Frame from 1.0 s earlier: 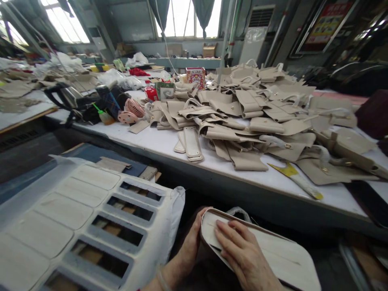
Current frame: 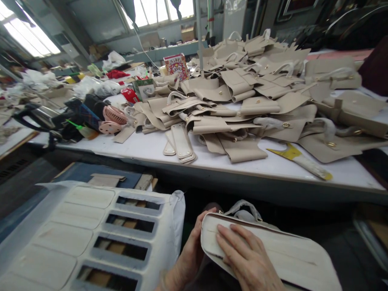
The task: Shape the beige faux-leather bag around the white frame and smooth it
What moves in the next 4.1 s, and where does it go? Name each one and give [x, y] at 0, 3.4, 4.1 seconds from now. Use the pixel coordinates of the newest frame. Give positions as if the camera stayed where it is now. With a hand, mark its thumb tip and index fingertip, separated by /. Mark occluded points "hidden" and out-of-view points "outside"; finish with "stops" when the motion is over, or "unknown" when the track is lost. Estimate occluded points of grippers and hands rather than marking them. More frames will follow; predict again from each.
beige faux-leather bag with white frame inside: [267, 255] [252, 246] [258, 248]
left hand: [200, 223]/[211, 212] [318, 287]/[328, 290] outside/[328, 287]
right hand: [228, 255]/[217, 237] [348, 276]/[303, 258] [338, 274]/outside

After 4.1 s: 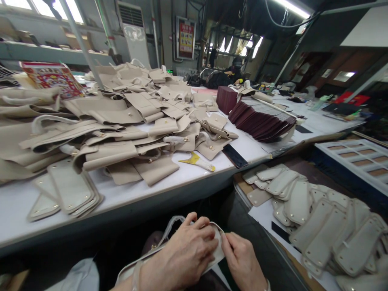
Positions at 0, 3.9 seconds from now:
left hand: [219, 258]/[215, 253] [199, 253]/[202, 239]
right hand: [222, 235]/[222, 253] [179, 211]/[181, 215]

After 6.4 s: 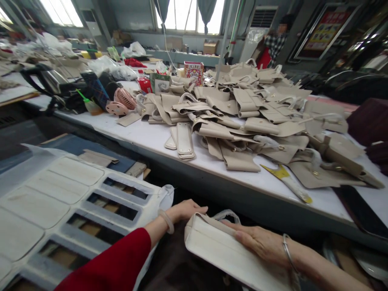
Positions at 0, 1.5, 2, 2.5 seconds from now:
left hand: [211, 208]/[207, 217] [271, 289]/[261, 286] [264, 281]/[260, 285] [265, 283]/[261, 289]
right hand: [235, 233]/[223, 221] [261, 257]/[245, 247] unknown

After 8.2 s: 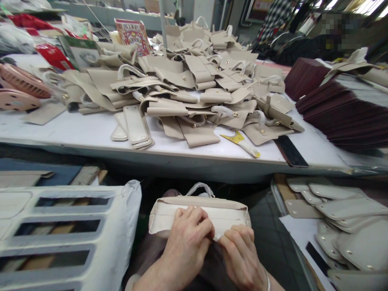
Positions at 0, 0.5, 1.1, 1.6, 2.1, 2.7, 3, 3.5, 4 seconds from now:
left hand: [205, 234]/[211, 239] [213, 232]/[212, 241] [211, 232]/[210, 243] [208, 231]/[210, 244] stops
right hand: [229, 245]/[219, 243] [229, 246]/[219, 241] [224, 231]/[218, 240] [224, 231]/[221, 243] [224, 229]/[225, 239] [220, 236]/[222, 243] [222, 226]/[229, 234] [219, 229]/[222, 229] [217, 229]/[220, 233]

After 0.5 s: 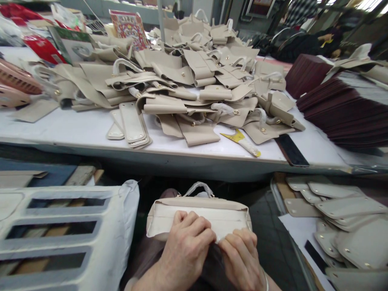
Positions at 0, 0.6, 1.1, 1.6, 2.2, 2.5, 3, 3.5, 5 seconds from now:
right hand: [229, 248]/[219, 243] [224, 234]/[218, 244] [225, 233]/[221, 246] [224, 231]/[225, 242] [220, 238]/[222, 247] [222, 228]/[229, 237] [219, 230]/[222, 231] [217, 232]/[220, 235] [215, 233]/[219, 234]

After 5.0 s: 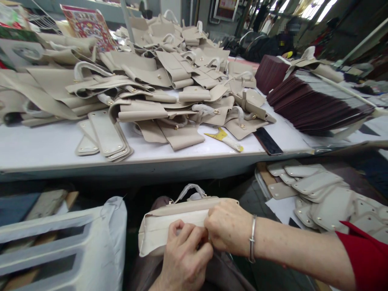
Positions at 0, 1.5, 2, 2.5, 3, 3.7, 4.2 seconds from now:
left hand: [206, 240]/[208, 251] [207, 240]/[210, 251] [206, 242]/[210, 251] [205, 240]/[209, 249] [204, 241]/[206, 253] [210, 236]/[210, 240] [214, 232]/[219, 197]
right hand: [211, 234]/[216, 234] [219, 234]/[220, 237] [218, 234]/[222, 240] [215, 240]/[219, 242] [215, 244]/[211, 244] [268, 232]/[272, 246] [230, 234]/[233, 209]

